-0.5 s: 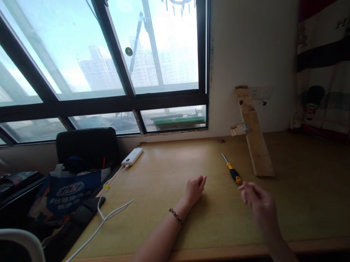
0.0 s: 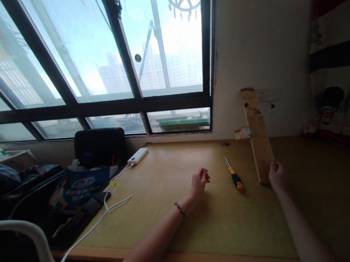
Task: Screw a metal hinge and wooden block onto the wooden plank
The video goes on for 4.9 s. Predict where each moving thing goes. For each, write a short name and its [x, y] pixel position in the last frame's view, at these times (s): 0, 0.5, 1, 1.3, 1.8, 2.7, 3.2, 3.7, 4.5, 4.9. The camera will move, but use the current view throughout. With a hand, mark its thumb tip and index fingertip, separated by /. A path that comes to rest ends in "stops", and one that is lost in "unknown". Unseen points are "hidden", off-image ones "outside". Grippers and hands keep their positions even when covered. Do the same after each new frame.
long wooden plank with hinged block: [258, 136] [259, 138] [250, 154] [223, 172] [198, 175] stops
yellow and black screwdriver: [234, 175] [234, 175] [234, 175] [234, 175] [234, 175] [234, 175] [232, 175] [233, 174] [205, 143] [198, 144]
small wooden block with metal hinge: [242, 133] [243, 134] [229, 145] [203, 157] [185, 163] [183, 166] [183, 166] [183, 165] [182, 162] [181, 162]
left hand: [207, 171]/[209, 173] [259, 172]/[253, 163] [253, 185]/[248, 172] [222, 199]/[223, 185] [195, 197]/[197, 187] [192, 192]/[192, 188] [187, 177]/[184, 173] unknown
right hand: [272, 164]/[274, 164] [277, 165]/[272, 168] [273, 182]/[265, 184] [243, 197]/[234, 199] [211, 193]/[209, 196] [203, 196]/[210, 190] [233, 177]/[237, 172] [233, 179]/[236, 173] [210, 132]/[212, 135] [203, 134]/[207, 136]

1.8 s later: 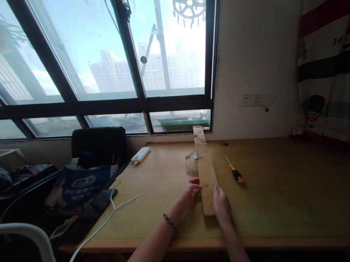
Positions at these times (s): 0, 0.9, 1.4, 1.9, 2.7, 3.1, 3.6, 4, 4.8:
yellow and black screwdriver: [234, 170] [234, 170] [234, 170] [234, 169] [212, 140] [206, 141] [204, 142] stops
left hand: [202, 189]/[204, 180] [198, 185]/[198, 182] [192, 172]/[190, 170] unknown
right hand: [217, 185]/[214, 189] [209, 189]/[214, 184] [234, 173]/[238, 168] [234, 174]/[237, 169] [215, 131]/[216, 134] [209, 133]/[211, 135] [206, 135]/[209, 136] [207, 135]/[210, 137] [201, 141]/[207, 136]

